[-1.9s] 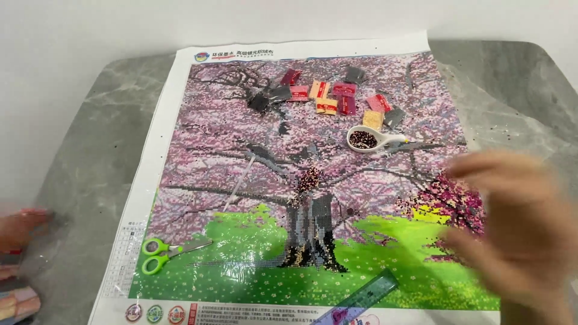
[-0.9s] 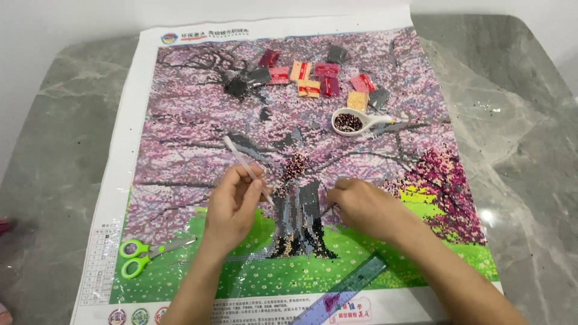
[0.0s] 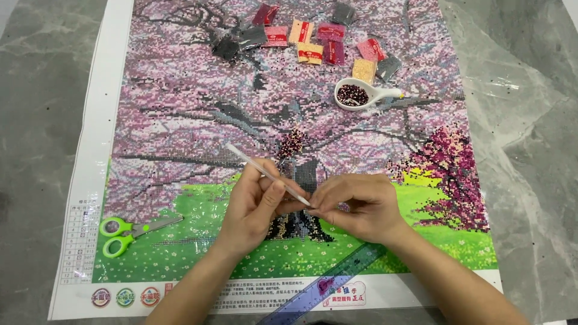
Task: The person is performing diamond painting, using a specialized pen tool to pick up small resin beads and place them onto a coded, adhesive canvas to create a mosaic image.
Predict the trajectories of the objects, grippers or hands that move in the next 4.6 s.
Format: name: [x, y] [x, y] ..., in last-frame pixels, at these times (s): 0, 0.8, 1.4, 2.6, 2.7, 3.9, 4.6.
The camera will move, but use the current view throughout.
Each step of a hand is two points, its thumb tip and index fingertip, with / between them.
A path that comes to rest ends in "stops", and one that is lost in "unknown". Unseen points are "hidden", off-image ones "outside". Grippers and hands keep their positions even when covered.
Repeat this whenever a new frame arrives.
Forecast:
translucent white drill pen: [269, 176] [264, 175] [272, 170] [311, 214] [329, 223] [339, 229] [326, 211]
small dark red wax piece: [311, 210] hidden hidden [304, 270] stops
left hand: [279, 181]/[279, 175] [274, 194]/[275, 182] [274, 191]/[273, 181] [320, 235]/[323, 223] [329, 242]/[331, 235] [330, 245]/[329, 243] [332, 241]/[329, 234]
right hand: [311, 211]/[317, 212] [328, 231]/[326, 221] [328, 298]/[334, 270] [347, 206]/[373, 214] [342, 217]/[380, 221] [346, 206]/[379, 215] [346, 208]/[378, 216]

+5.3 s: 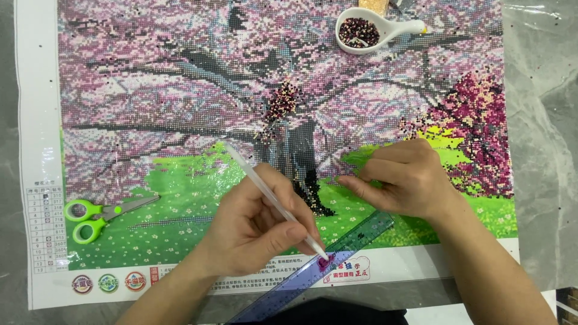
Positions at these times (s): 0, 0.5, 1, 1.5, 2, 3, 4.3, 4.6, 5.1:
translucent white drill pen: [275, 200] [264, 168] [255, 165] [282, 168] [284, 168] [267, 151] [268, 154] stops
blue-green plastic ruler: [320, 266] [320, 266] [310, 270] [323, 281] [336, 274] [326, 268] [320, 263] stops
left hand: [302, 230]/[289, 208] [279, 180]/[273, 168] [276, 179]/[273, 166] [299, 177]/[296, 165] [302, 174]/[298, 160] [286, 171]/[281, 158] stops
right hand: [340, 182]/[374, 186] [322, 246]/[346, 237] [312, 268]/[314, 268] [312, 280]/[314, 283] [324, 268]/[327, 274] [301, 304]/[325, 266] [299, 273]/[326, 255] stops

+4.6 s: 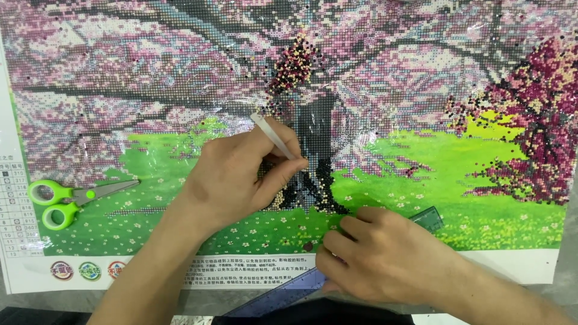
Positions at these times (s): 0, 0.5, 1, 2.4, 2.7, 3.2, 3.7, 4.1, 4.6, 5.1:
translucent white drill pen: [280, 144] [279, 141] [275, 137] [282, 140] [280, 139] [275, 134] [280, 135] [253, 120] [221, 105] [278, 135]
left hand: [303, 165]/[294, 146] [302, 165]/[295, 148] [299, 162]/[292, 143] [304, 165]/[297, 148] [304, 165]/[297, 148] [297, 160]/[288, 144] [300, 161]/[292, 146] [282, 148]/[272, 135] [256, 138]/[244, 121] [302, 159]/[292, 141]
right hand: [307, 286]/[339, 262] [307, 285]/[337, 261] [309, 283]/[338, 259] [312, 279]/[337, 253] [312, 280]/[337, 253] [312, 234]/[323, 186] [309, 233]/[313, 178] [312, 235]/[313, 177] stops

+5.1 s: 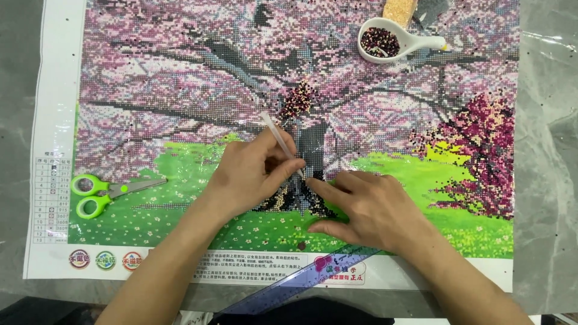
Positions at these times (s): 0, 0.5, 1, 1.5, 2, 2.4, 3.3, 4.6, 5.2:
translucent white drill pen: [284, 146] [279, 143] [244, 184] [243, 169] [244, 166] [246, 166] [244, 162] stops
left hand: [301, 165]/[293, 152] [298, 162]/[290, 150] [273, 190]/[264, 183] [270, 180]/[258, 170] [272, 179]/[258, 169] [272, 179]/[257, 167] [271, 176]/[257, 165] [262, 172]/[250, 163] [269, 174]/[254, 166]
right hand: [309, 231]/[311, 184] [310, 232]/[311, 185] [287, 246]/[288, 200] [283, 240]/[286, 194] stops

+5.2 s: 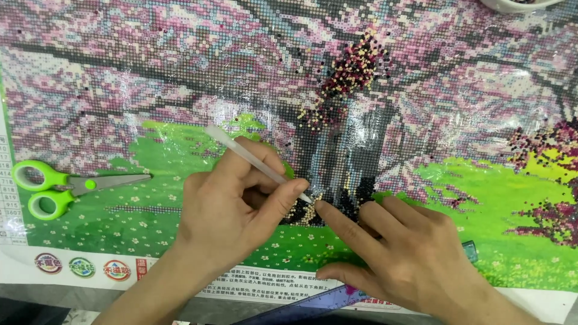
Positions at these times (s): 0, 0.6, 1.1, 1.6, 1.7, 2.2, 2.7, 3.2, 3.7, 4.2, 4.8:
translucent white drill pen: [260, 165] [261, 166] [259, 163] [251, 159] [250, 159] [247, 158] [264, 166] [271, 168] [261, 162] [263, 164] [268, 164]
left hand: [302, 186]/[281, 171] [302, 185]/[281, 173] [302, 184]/[280, 171] [296, 180]/[273, 169] [295, 180]/[273, 169] [292, 180]/[271, 168] [304, 186]/[284, 174] [310, 189]/[289, 174] [306, 184]/[285, 173] [305, 182]/[284, 172] [312, 184]/[289, 172]
right hand: [313, 270]/[320, 207] [312, 269]/[320, 208] [312, 270]/[320, 208] [308, 275]/[316, 207] [307, 275]/[316, 207] [303, 277]/[315, 202] [311, 281]/[319, 212] [315, 280]/[324, 211] stops

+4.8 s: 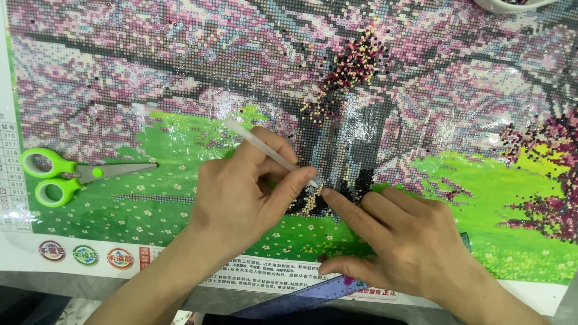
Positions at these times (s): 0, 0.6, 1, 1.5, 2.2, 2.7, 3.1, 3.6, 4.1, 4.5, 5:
translucent white drill pen: [271, 153] [264, 151] [271, 152] [263, 147] [265, 146] [251, 139] [246, 142] [246, 148] [246, 151] stops
left hand: [312, 174]/[290, 162] [307, 170]/[286, 162] [309, 172]/[290, 162] [305, 167]/[284, 158] [306, 168]/[287, 161] [291, 160]/[279, 153] [285, 165]/[276, 157] [279, 165]/[270, 158] [279, 167]/[269, 157] [278, 170]/[269, 160] [279, 174]/[271, 164]
right hand: [316, 267]/[326, 196] [316, 268]/[325, 197] [313, 267]/[320, 198] [308, 265]/[319, 196] [312, 266]/[321, 198] [315, 199]/[318, 191] [316, 190]/[326, 196] [340, 194]/[333, 198] [327, 193]/[333, 195] [331, 189]/[336, 198] [335, 194]/[337, 204]

